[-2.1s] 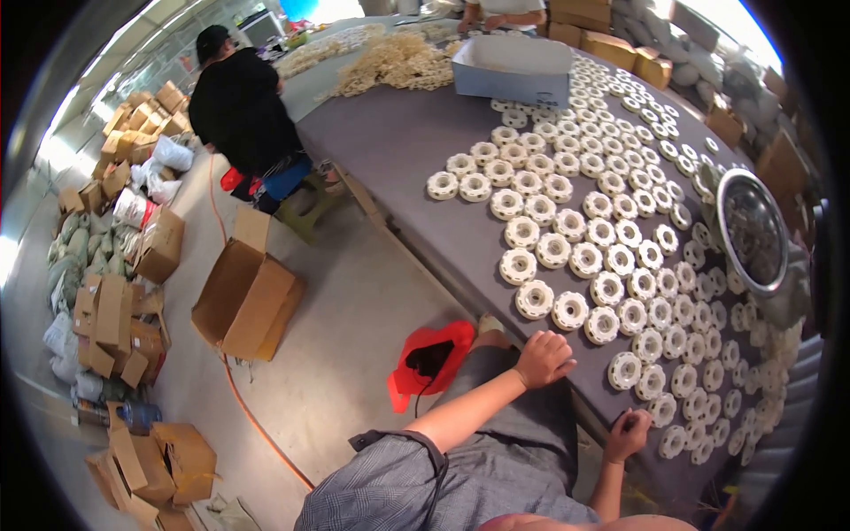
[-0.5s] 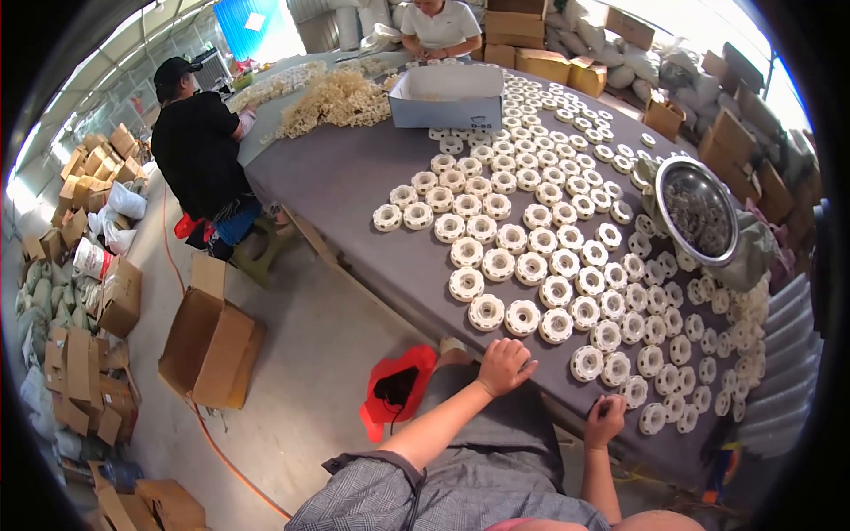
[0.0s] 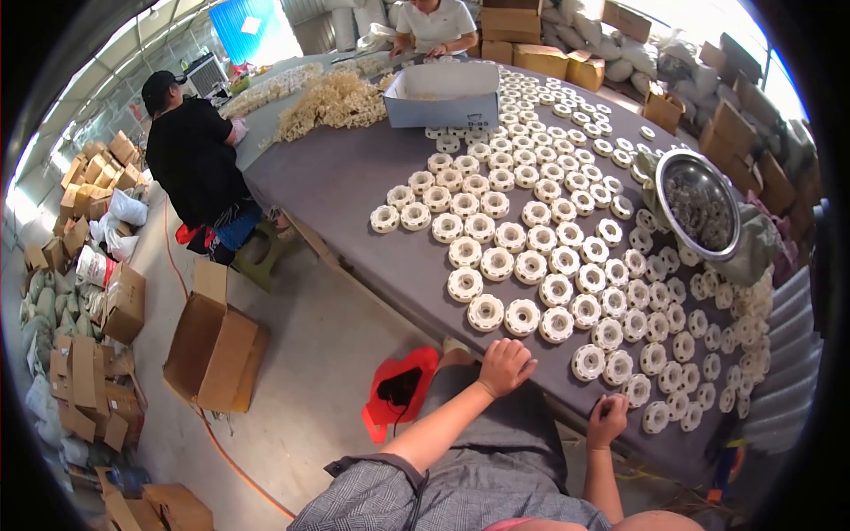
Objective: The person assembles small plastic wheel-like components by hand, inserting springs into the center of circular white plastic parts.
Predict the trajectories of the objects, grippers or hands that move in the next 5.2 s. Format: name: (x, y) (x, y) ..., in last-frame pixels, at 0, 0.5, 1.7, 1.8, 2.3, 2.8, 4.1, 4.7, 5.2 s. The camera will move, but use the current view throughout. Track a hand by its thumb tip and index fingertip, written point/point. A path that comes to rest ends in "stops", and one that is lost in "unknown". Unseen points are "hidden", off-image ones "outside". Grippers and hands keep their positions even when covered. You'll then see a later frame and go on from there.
left hand: (534, 361)/(524, 360) (534, 363)/(523, 362) (538, 361)/(528, 356) (539, 361)/(529, 356) (538, 361)/(528, 357) (542, 377)/(528, 357) (541, 389)/(527, 359) stops

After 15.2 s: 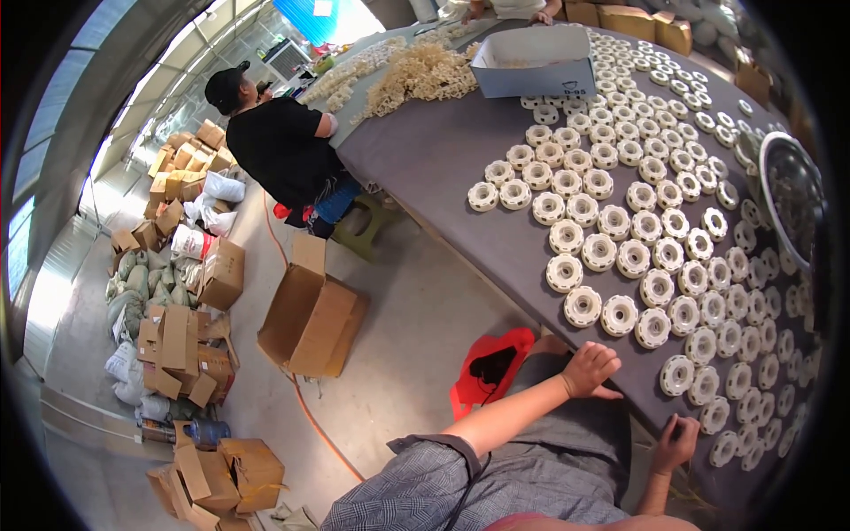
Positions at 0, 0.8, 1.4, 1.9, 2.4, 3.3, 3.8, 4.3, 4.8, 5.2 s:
small dark metal spring: (676, 431) (629, 460) hidden hidden hidden hidden hidden hidden hidden hidden
left hand: (618, 394)/(616, 362) (620, 393)/(618, 359) (619, 391)/(620, 357) (618, 391)/(618, 358) (611, 379)/(602, 358) (620, 383)/(607, 369) (623, 380)/(610, 367) stops
right hand: (678, 416)/(680, 423) (621, 455)/(628, 461) (655, 493)/(658, 496) (676, 486)/(678, 482) (690, 431)/(685, 434) (784, 227)/(790, 208) (783, 213)/(790, 206) (777, 216)/(782, 202) (785, 221)/(790, 207) (807, 211)/(806, 213)

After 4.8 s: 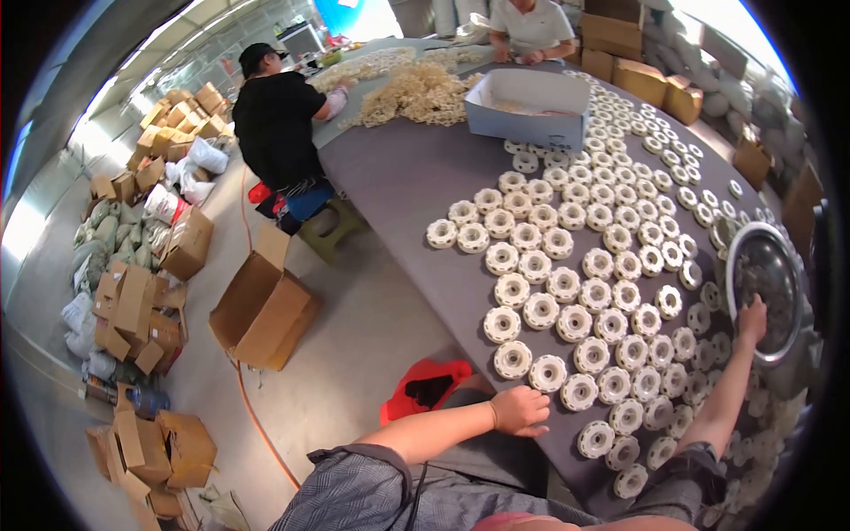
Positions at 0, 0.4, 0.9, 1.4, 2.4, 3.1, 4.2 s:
handful of metal springs: hidden (773, 309) (778, 313) (702, 401) (520, 503) (522, 499) (637, 440)
left hand: (544, 430)/(535, 416) (548, 431)/(538, 417) (550, 427)/(540, 412) (554, 428)/(545, 410) (537, 489)/(543, 480) (533, 494)/(545, 484) (500, 468)/(509, 462)
right hand: (748, 306)/(757, 294) (776, 299)/(774, 301) (786, 303)/(780, 301) (716, 385)/(709, 376) (539, 475)/(526, 475) (538, 482)/(517, 485) (660, 423)/(649, 414)

